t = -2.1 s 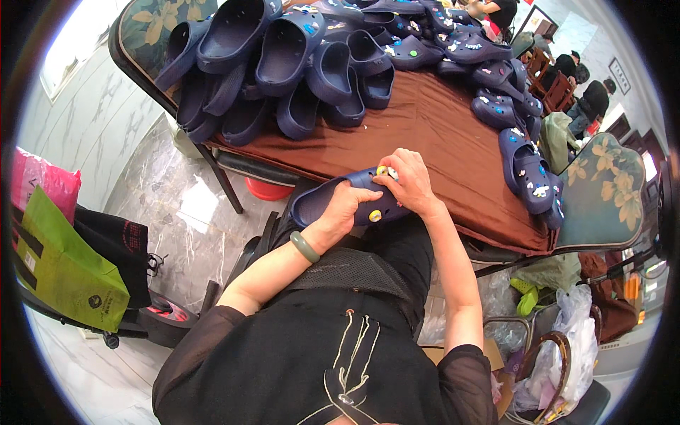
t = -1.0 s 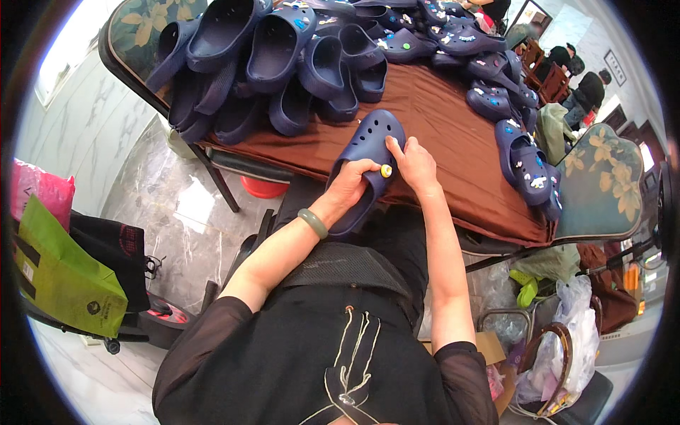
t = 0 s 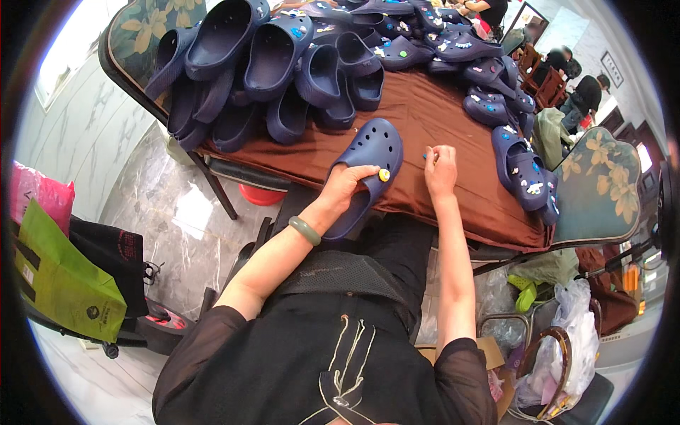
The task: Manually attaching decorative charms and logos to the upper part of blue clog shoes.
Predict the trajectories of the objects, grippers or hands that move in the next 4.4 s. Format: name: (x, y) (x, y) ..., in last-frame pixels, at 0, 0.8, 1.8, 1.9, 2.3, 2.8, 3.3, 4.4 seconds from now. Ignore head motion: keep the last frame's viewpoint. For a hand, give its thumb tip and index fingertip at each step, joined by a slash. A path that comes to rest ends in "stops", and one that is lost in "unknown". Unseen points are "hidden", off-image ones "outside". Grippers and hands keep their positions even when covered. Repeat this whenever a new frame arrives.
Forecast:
navy clog with yellow charms: (361, 175) (360, 175) (382, 161) (382, 161) (382, 161) (382, 161) (382, 161) (363, 174)
yellow round charm: (384, 175) hidden (463, 173) hidden hidden hidden hidden hidden
left hand: (378, 166)/(379, 159) (375, 168)/(377, 161) (479, 366)/(487, 354) (500, 380)/(494, 390) (519, 371)/(505, 379) (501, 424)/(473, 422) (543, 319)/(499, 330) (375, 158)/(383, 163)
right hand: (427, 149)/(434, 155) (384, 165)/(386, 183) (452, 162)/(468, 161) (449, 157)/(464, 156) (452, 175)/(462, 176) (453, 175)/(457, 177) (454, 168)/(459, 170) (428, 159)/(437, 156)

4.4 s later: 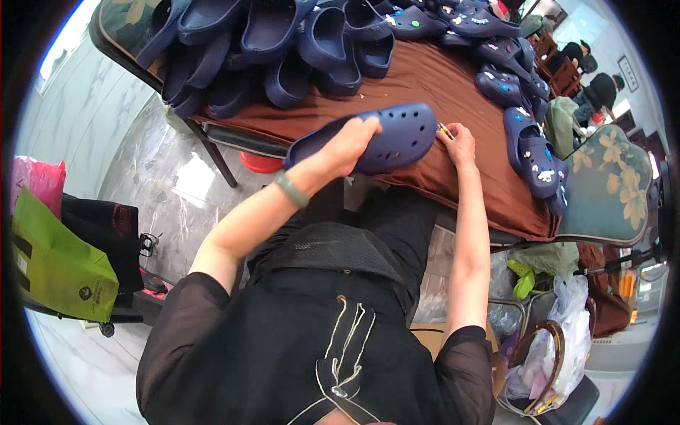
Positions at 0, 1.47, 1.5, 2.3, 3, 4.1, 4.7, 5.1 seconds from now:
navy clog with yellow charms: (367, 142) (346, 159) (347, 159) (348, 162) (356, 147) (346, 155) (350, 154) (352, 146)
large white figure charm: (445, 130) (376, 124) (377, 125) (381, 130) (385, 116) hidden hidden (376, 112)
yellow round charm: hidden (466, 154) (466, 154) (466, 154) (466, 154) (466, 154) (466, 154) (447, 148)
yellow oval charm: (442, 131) (442, 131) (442, 131) (442, 131) (442, 129) (360, 118) (361, 119) (361, 111)
left hand: (380, 126)/(388, 132) (358, 144)/(376, 141) (358, 144)/(377, 142) (359, 149)/(379, 144) (357, 137)/(370, 136) (362, 147)/(369, 132) (363, 146)/(370, 133) (359, 130)/(373, 130)
right hand: (436, 131)/(446, 129) (402, 126)/(410, 115) (400, 127)/(408, 114) (394, 130)/(402, 114) (444, 131)/(448, 124) (369, 123)/(368, 114) (373, 129)/(366, 116) (461, 131)/(464, 125)

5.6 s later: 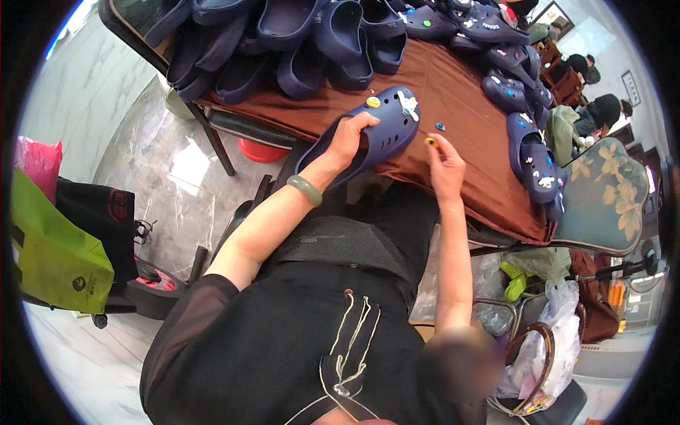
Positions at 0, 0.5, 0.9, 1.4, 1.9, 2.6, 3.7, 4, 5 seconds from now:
yellow round charm: (430, 141) (390, 146) (387, 137) (390, 138) (391, 139) (391, 142) (387, 135) (392, 139) (383, 142)
left hand: (371, 118)/(380, 123) (372, 116)/(377, 123) (373, 124)/(376, 118) (373, 118)/(378, 126) (373, 122)/(379, 123) (373, 120)/(382, 128) (379, 124)/(383, 123) (388, 141)/(390, 134) (375, 126)/(381, 132)
right hand: (431, 144)/(432, 136) (392, 154)/(397, 143) (386, 147)/(394, 140) (394, 143)/(397, 132) (394, 153)/(395, 132) (388, 147)/(397, 140) (392, 140)/(397, 129) (391, 143)/(398, 134) (384, 146)/(392, 139)

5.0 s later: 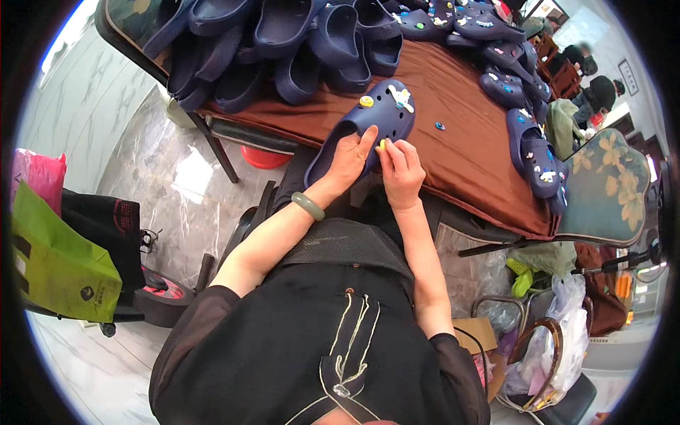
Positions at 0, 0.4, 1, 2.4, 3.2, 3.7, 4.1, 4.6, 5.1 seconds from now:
navy clog with yellow charms: (363, 132) (363, 132) (363, 129) (366, 134) (502, 137) (501, 123) (504, 134) stops
large white figure charm: (402, 98) (401, 96) (401, 96) (399, 95) (498, 106) hidden hidden hidden hidden
yellow oval charm: (367, 101) (366, 100) (368, 100) (366, 97) hidden hidden (503, 106) stops
small blue and pink charm: (440, 125) (440, 125) hidden (395, 131) hidden hidden hidden hidden hidden
left hand: (374, 128)/(381, 133) (375, 133)/(376, 137) (385, 141)/(385, 138) (388, 128)/(393, 125) (390, 173)/(392, 175) (329, 192)/(330, 167) (330, 194)/(329, 165) unknown
right hand: (385, 148)/(391, 140) (379, 152)/(384, 139) (435, 125)/(436, 124) (389, 157)/(401, 135) (518, 151)/(519, 153) (485, 144)/(490, 137) (458, 152)/(472, 147) stops

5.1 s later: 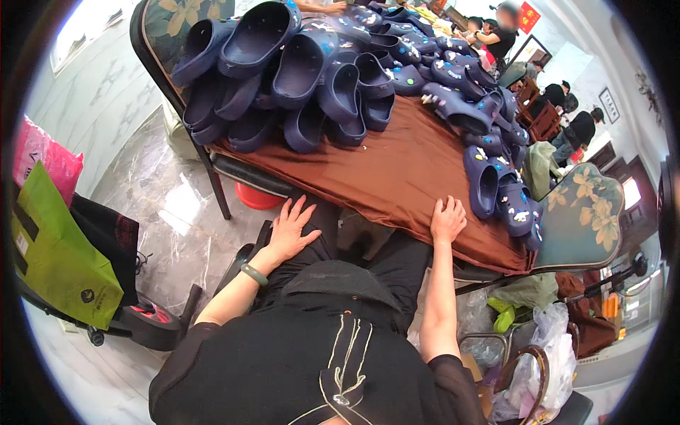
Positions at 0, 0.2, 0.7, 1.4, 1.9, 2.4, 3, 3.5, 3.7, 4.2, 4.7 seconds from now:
navy clog with blue and white charms: (259, 37) (259, 37) (259, 37) (265, 29) (304, 61) (351, 203) (342, 202) (350, 192) (348, 194) (354, 190) (351, 175)
round bright blue charm: hidden hidden hidden hidden hidden (395, 178) (400, 167) (404, 158) hidden hidden hidden
small white bunny charm: hidden hidden hidden hidden hidden (366, 216) (371, 205) (374, 203) (366, 200) (356, 196) hidden
left hand: (317, 235)/(313, 207) (317, 235)/(313, 207) (309, 233)/(306, 205) (303, 36)/(272, 31) (314, 100)/(299, 102) (360, 199)/(363, 198) (360, 186)/(367, 180) (365, 185)/(369, 175) (356, 184)/(363, 171) (345, 179)/(350, 171) (336, 145)/(345, 148)
right hand: (440, 201)/(451, 196) (439, 200)/(451, 196) (439, 200)/(450, 196) (439, 202)/(450, 197) (440, 202)/(451, 197) (385, 180)/(397, 154) (383, 162)/(391, 156) (405, 157)/(403, 149) (358, 173)/(357, 160) (345, 148)/(351, 152) (422, 149)/(422, 155)

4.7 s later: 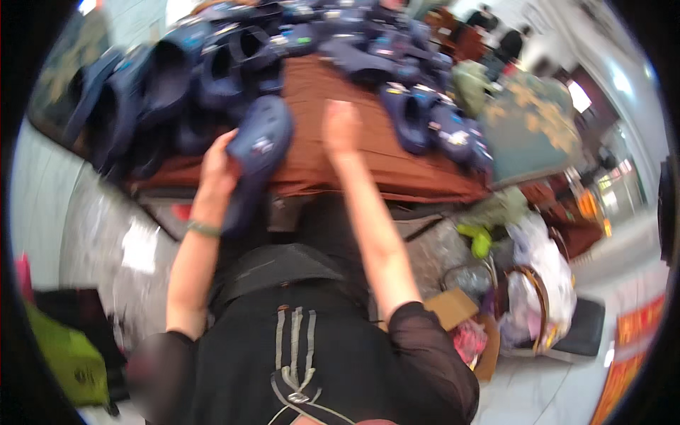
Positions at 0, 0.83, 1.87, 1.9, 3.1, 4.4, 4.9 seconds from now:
navy clog with blue and white charms: (255, 157) (271, 157) (263, 162) (263, 162) (262, 173) stops
round bright blue charm: hidden (355, 137) (355, 137) (355, 137) (356, 137) (299, 139) (297, 136)
left hand: (233, 132)/(244, 132) (279, 141)/(282, 137) (275, 152)/(277, 146) (276, 153)/(277, 147) (273, 175)/(279, 163) (274, 175)/(282, 156) (272, 175)/(281, 156)
right hand: (326, 104)/(329, 110) (299, 137)/(314, 130) (321, 123)/(323, 112) (313, 124)/(315, 112) (357, 139)/(359, 134) (307, 139)/(311, 135) (301, 133)/(306, 114)

